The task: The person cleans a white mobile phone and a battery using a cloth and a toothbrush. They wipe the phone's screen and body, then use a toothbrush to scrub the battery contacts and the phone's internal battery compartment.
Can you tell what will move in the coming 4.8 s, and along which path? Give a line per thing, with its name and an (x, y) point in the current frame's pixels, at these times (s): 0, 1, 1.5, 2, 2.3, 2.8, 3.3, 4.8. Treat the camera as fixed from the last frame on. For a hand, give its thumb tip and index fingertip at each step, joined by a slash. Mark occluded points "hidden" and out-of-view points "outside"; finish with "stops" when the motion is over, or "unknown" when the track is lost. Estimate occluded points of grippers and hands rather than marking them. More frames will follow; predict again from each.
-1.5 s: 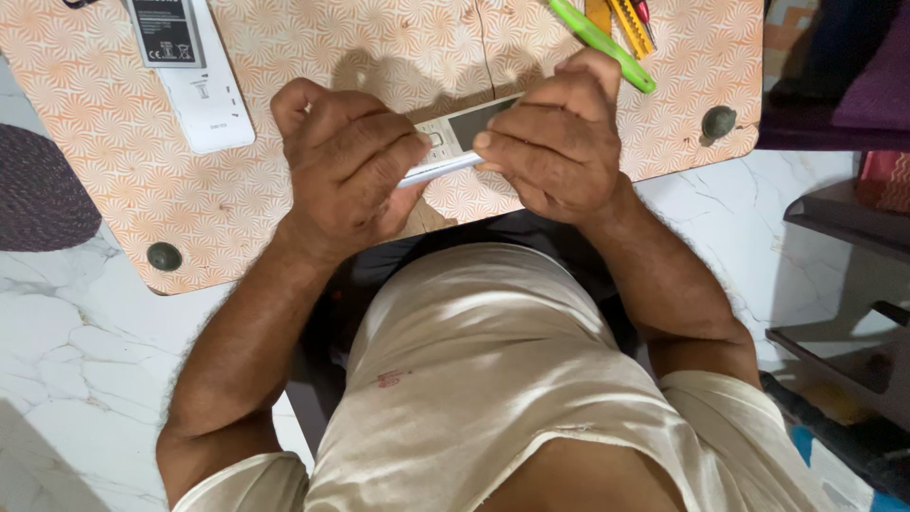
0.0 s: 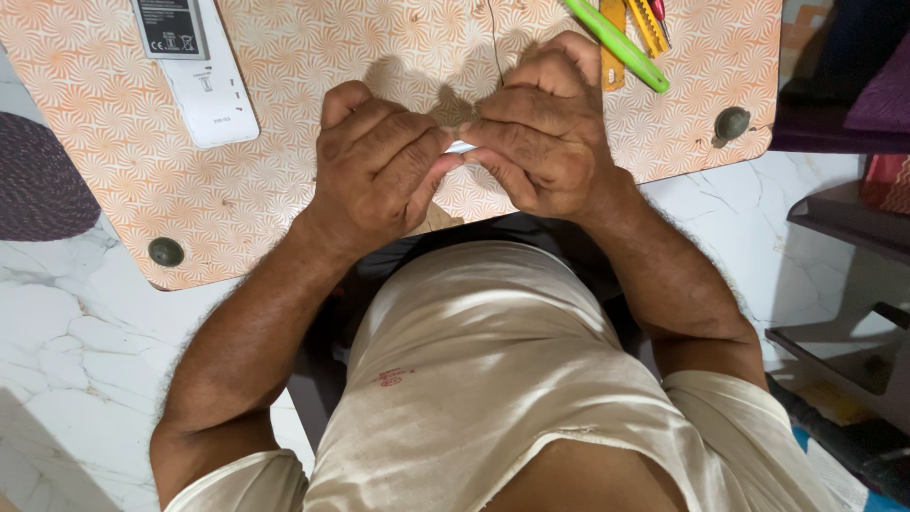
white keypad mobile phone: (458, 144) (450, 146) (447, 146) (447, 147) (449, 147) (476, 141) (504, 142) (480, 90)
left hand: (472, 161)/(445, 135) (467, 163)/(442, 138) (464, 163)/(439, 140) (463, 166)/(439, 140) (466, 166)/(440, 140) (491, 198)/(462, 148) (508, 208)/(495, 157) (498, 147)/(454, 3)
right hand: (453, 164)/(461, 131) (453, 166)/(465, 127) (460, 159)/(455, 131) (461, 161)/(459, 133) (457, 160)/(462, 130) (478, 188)/(478, 145) (502, 179)/(502, 162) (472, 174)/(504, 89)

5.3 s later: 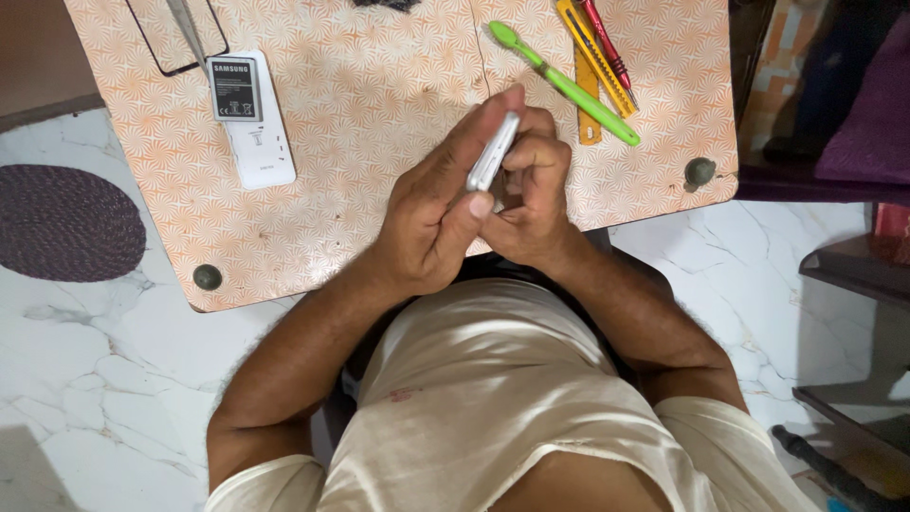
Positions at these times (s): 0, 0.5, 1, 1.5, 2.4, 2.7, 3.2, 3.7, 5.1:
white keypad mobile phone: (493, 156) (477, 152) (481, 146) (480, 149) (490, 153) (500, 164) (475, 171) (476, 152) (497, 140)
yellow utility knife: (594, 55) (594, 55) (594, 55) (594, 55) (594, 55) (594, 55) (594, 55) (599, 61) (545, 173)
left hand: (484, 192)/(489, 113) (442, 162)/(469, 125) (444, 151)/(468, 121) (441, 146)/(464, 125) (465, 147)/(487, 125) (482, 161)/(494, 130) (478, 145)/(467, 117) (475, 144)/(473, 122) (489, 157)/(505, 125)
right hand: (456, 196)/(511, 159) (474, 161)/(501, 136) (488, 159)/(501, 131) (487, 159)/(500, 127) (526, 157)/(508, 145) (521, 153)/(509, 134) (620, 119)/(624, 105) (617, 71)/(623, 56) (582, 186)/(550, 155)

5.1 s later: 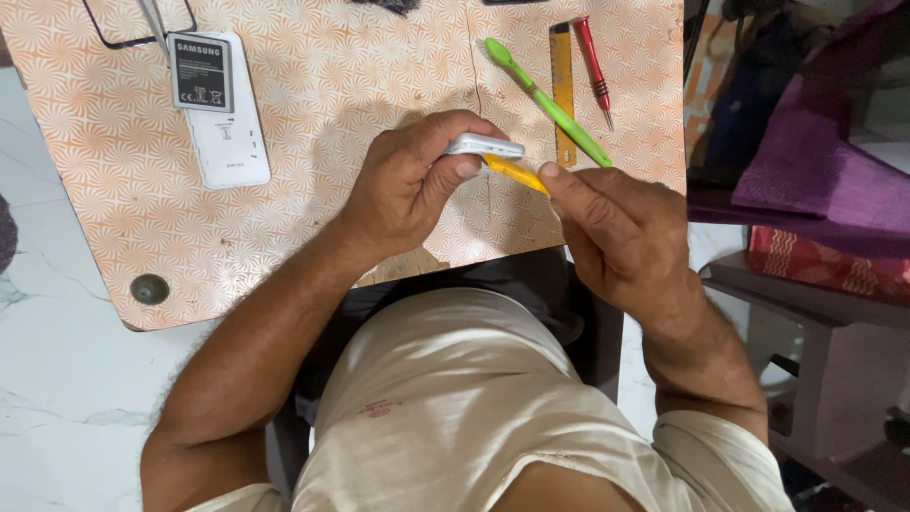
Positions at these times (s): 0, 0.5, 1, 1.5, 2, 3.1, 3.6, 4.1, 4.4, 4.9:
yellow utility knife: (547, 185) (540, 183) (547, 186) (540, 190) (537, 190) (534, 192) (535, 191) (563, 161) (535, 100) (535, 100)
left hand: (479, 165)/(489, 133) (491, 175)/(498, 138) (491, 177)/(498, 140) (491, 167)/(495, 133) (479, 160)/(496, 140) (479, 156)/(497, 138) (480, 151)/(496, 136) (473, 146)/(488, 125) (481, 152)/(489, 127) (476, 144)/(483, 122)
right hand: (561, 199)/(544, 167) (558, 194)/(539, 166) (571, 200)/(550, 167) (565, 219)/(545, 171) (559, 215)/(540, 175) (547, 210)/(538, 179) (549, 208)/(541, 178) (562, 175)/(573, 147) (507, 169)/(542, 124) (484, 157)/(506, 132)

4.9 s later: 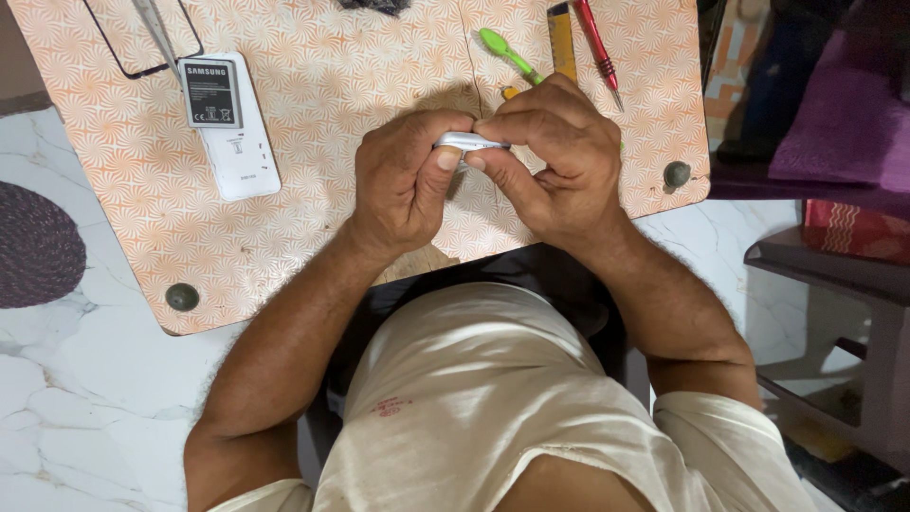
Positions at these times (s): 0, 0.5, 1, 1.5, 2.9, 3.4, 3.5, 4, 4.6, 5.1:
white keypad mobile phone: (469, 144) (466, 144) (495, 129) (493, 143) (478, 133) (472, 145) (472, 144) (448, 104) (482, 101) (476, 109)
left hand: (456, 144)/(463, 121) (452, 148)/(460, 123) (471, 143)/(466, 119) (488, 150)/(480, 128) (400, 101)/(422, 84) (434, 155)/(448, 121) (436, 152)/(449, 119) (362, 75)/(379, 56) (503, 146)/(446, 56) (498, 156)/(456, 67)
right hand: (466, 157)/(485, 130) (458, 154)/(479, 133) (507, 135)/(520, 106) (482, 159)/(488, 123) (476, 152)/(487, 118) (463, 160)/(488, 129) (465, 161)/(490, 130) (525, 123)/(527, 72) (537, 97)/(537, 24) (537, 78)/(522, 20)

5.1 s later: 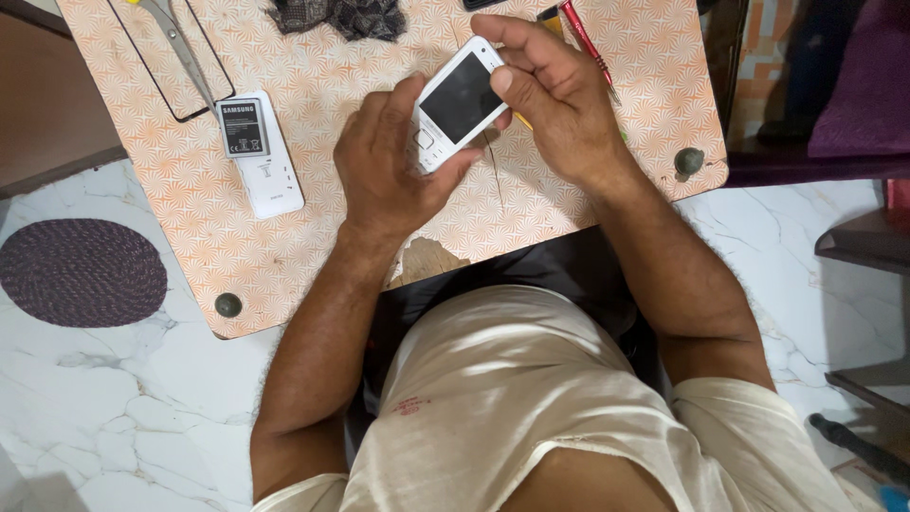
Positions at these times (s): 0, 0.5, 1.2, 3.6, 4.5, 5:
white keypad mobile phone: (448, 112) (397, 101) (352, 84) (379, 121) (398, 116) (376, 153)
dark patterned cloth: (338, 17) (338, 17) (422, 1) (451, 83) outside (370, 41)
left hand: (480, 155)/(419, 78) (392, 105)/(409, 69) (299, 74)/(325, 0) (311, 54)/(411, 86) (344, 54)/(431, 86) (329, 62)/(372, 25)
right hand: (498, 76)/(480, 26) outside outside (439, 59)/(444, 39) outside (347, 130)/(337, 95)

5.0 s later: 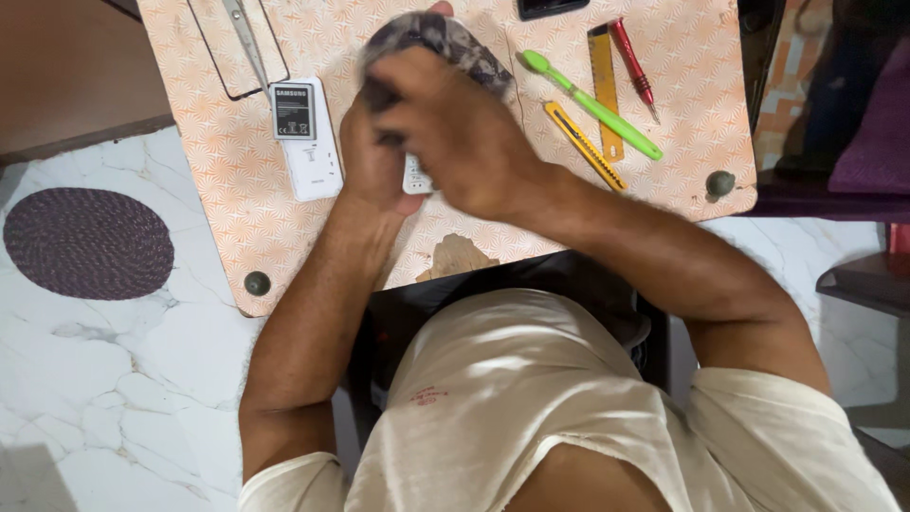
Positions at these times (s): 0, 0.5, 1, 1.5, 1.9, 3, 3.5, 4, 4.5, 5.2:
white keypad mobile phone: (418, 159) (427, 156) (426, 182) (415, 184) (405, 186) (405, 110) (358, 55) (399, 102) (414, 167) (374, 89)
dark patterned cloth: (434, 57) (399, 68) (388, 78) (394, 82) (406, 72) (447, 34) (392, 86) (456, 158) (399, 75) (441, 151)
left hand: (391, 73)/(429, 47) (387, 67)/(437, 117) (400, 79)/(446, 98) (386, 76)/(418, 61) (381, 72)/(431, 67) (348, 64)/(419, 53) (338, 64)/(383, 51) (349, 50)/(397, 4) (331, 74)/(425, 40) (288, 49)/(375, 32)
right hand: (404, 130)/(396, 101) (394, 87)/(397, 55) (392, 113)/(381, 50) (381, 166)/(372, 67) (393, 150)/(396, 51) (433, 75)/outside (388, 158)/(388, 81) (459, 101)/(435, 100) (377, 141)/(383, 79) (416, 129)/(412, 117)

